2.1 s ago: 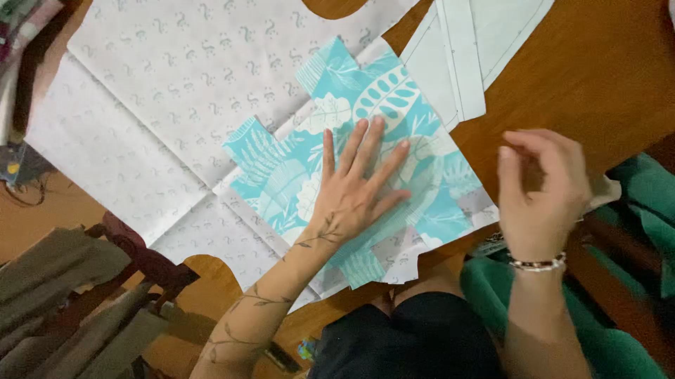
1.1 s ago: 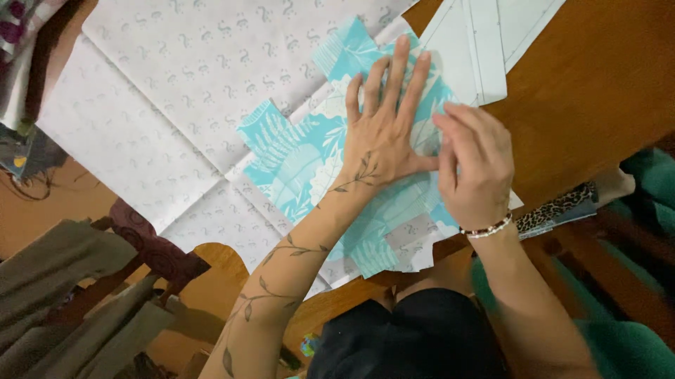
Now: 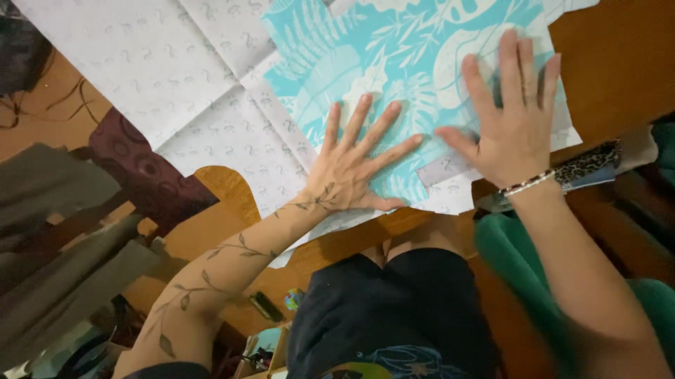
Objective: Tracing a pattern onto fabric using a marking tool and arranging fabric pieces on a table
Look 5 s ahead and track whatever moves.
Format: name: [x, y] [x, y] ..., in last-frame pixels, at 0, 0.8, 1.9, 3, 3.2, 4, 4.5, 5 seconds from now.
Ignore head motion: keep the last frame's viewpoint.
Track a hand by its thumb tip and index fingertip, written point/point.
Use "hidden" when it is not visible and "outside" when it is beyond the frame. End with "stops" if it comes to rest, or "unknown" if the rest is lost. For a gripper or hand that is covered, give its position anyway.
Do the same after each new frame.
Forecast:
left hand: [410, 212]/[422, 138] [367, 174]/[343, 132] [368, 196]/[348, 150] [366, 194]/[346, 151] [367, 193]/[346, 151] [393, 181]/[400, 172] [393, 203]/[403, 170] [390, 191]/[404, 172]
right hand: [433, 133]/[469, 55] [606, 159]/[619, 143] [472, 155]/[534, 122] [475, 150]/[532, 125] [474, 150]/[535, 122] [405, 193]/[402, 188] [395, 202]/[405, 188] [398, 205]/[406, 187]

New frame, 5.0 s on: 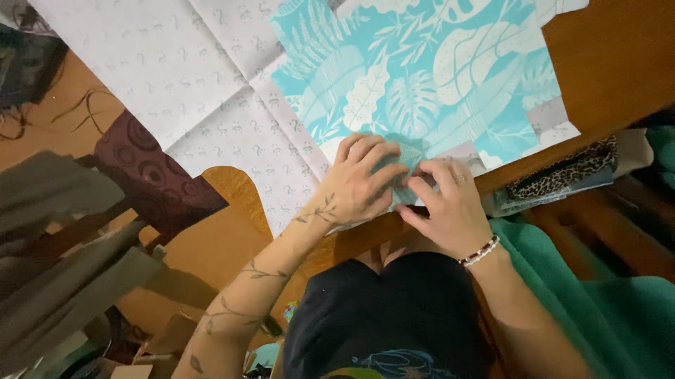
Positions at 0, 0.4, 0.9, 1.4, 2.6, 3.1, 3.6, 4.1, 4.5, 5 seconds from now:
turquoise leaf-print fabric piece: [409, 66] [414, 63] [414, 63] [425, 52] [426, 53] [418, 52] [412, 55] [413, 50] [404, 78] [404, 78]
left hand: [392, 188]/[406, 169] [407, 162]/[414, 144] outside outside outside outside outside outside [447, 114]/[437, 48] [406, 207]/[409, 130]
right hand: [400, 202]/[408, 184] [461, 129]/[457, 120] [521, 89]/[519, 88] [495, 92]/[499, 81] [460, 105]/[460, 94] [401, 54]/outside [399, 52]/outside [395, 43]/outside [408, 21]/outside [387, 51]/outside

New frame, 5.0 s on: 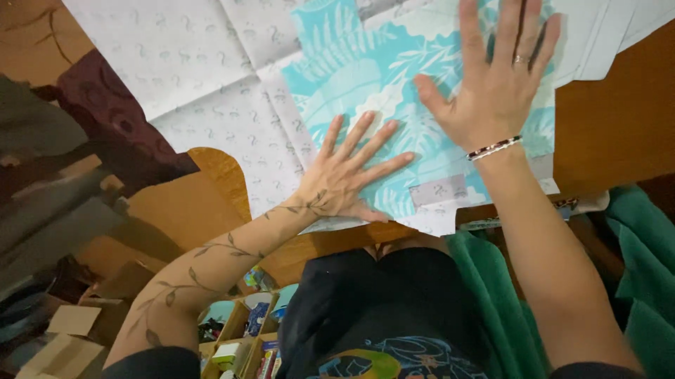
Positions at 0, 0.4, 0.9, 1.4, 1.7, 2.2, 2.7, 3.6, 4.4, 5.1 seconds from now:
orange pen with clear cap: hidden hidden hidden hidden hidden hidden hidden [612, 22] [598, 16] [614, 16]
left hand: [393, 227]/[412, 156] [392, 229]/[412, 157] [418, 213]/[412, 157] [442, 95]/[447, 60] [420, 110]/[409, 61] [411, 176]/[411, 167] [447, 131]/[458, 110] [518, 24]/outside [514, 42]/outside [521, 39]/outside
right hand: [409, 72]/outside [410, 68]/outside [411, 76]/outside [439, 80]/outside outside outside unknown

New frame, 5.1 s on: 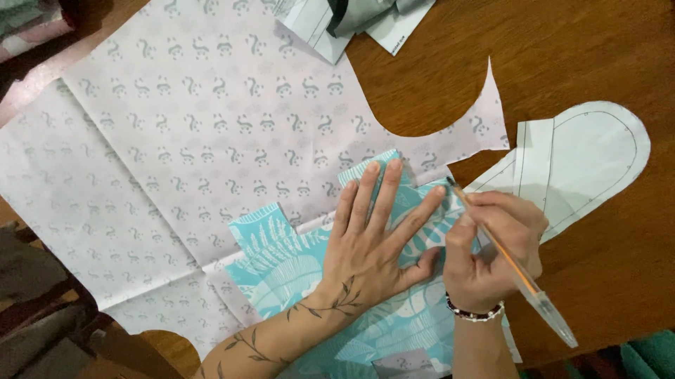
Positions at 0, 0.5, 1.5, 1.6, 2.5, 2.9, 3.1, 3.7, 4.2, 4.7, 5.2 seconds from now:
orange pen with clear cap: [510, 261] [520, 265] [397, 231] [397, 231] [423, 224] [452, 215] [462, 214] [463, 214] [465, 229] [468, 255] [486, 255]
left hand: [441, 247]/[442, 189] [440, 248]/[440, 191] [420, 235]/[414, 176] [423, 235]/[413, 176] [418, 244]/[409, 182] [425, 253]/[422, 188] [426, 247]/[426, 187] [427, 247]/[428, 190] [432, 249]/[431, 188] stops
right hand: [476, 208]/[478, 206] [464, 220]/[465, 218] [364, 202]/[361, 199] [363, 202]/[361, 198] [387, 195]/[389, 187] [414, 182]/[418, 174] [424, 179]/[429, 172] [426, 179]/[430, 175] [425, 197]/[431, 185] [430, 223]/[438, 211] [440, 220]/[447, 207]

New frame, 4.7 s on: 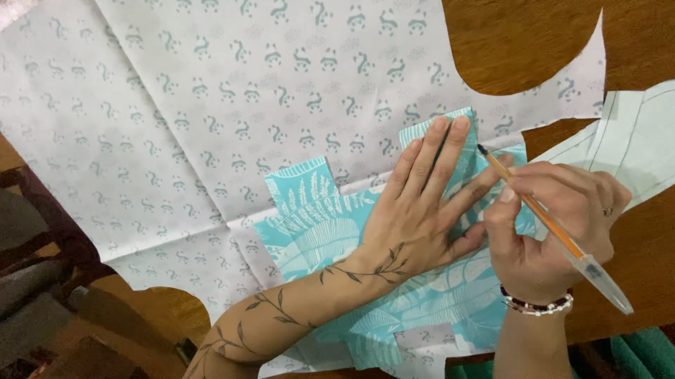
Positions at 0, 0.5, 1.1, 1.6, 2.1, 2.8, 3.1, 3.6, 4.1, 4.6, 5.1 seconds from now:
orange pen with clear cap: [553, 227] [570, 229] [566, 232] [520, 205] [507, 186] [480, 212] [476, 212] [481, 196] [481, 181] [481, 188] [557, 233]
left hand: [496, 222]/[506, 159] [498, 223]/[507, 158] [497, 222]/[508, 157] [490, 226]/[491, 155] [489, 226]/[483, 166] [477, 213]/[478, 153] [479, 211]/[479, 155] [492, 229]/[481, 162] [488, 233]/[492, 170] [487, 231]/[485, 165] [487, 227]/[485, 157]
right hand: [511, 190]/[516, 179] [519, 189]/[523, 177] [518, 193]/[514, 186] [481, 198]/[487, 186] [477, 178]/[478, 177] [435, 195]/[440, 188] [430, 193]/[430, 184] [435, 188]/[441, 175] [437, 162]/[444, 162] [436, 173]/[440, 163] [600, 221]/[571, 194]

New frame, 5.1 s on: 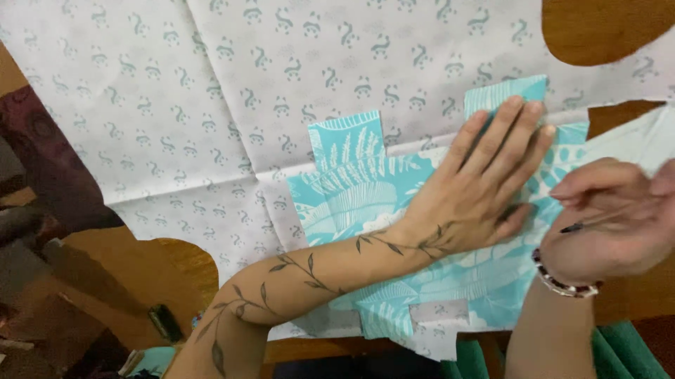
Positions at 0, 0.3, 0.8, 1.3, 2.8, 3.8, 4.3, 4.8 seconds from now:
orange pen with clear cap: [617, 213] [656, 238] [608, 296] [552, 264] [544, 188] [514, 200] [487, 208] [471, 210]
left hand: [535, 204]/[554, 129] [547, 205]/[562, 131] [558, 230]/[577, 145] [500, 232]/[535, 198] [456, 272]/[479, 204] [454, 271]/[467, 202] [451, 272]/[462, 200] [449, 271]/[457, 206]
right hand: outside/[635, 175] outside/[672, 224] [561, 296]/[546, 271] [489, 271]/[528, 283] [507, 172]/[525, 169] [462, 172]/[475, 167] [435, 178]/[439, 174] [422, 181]/[423, 183]

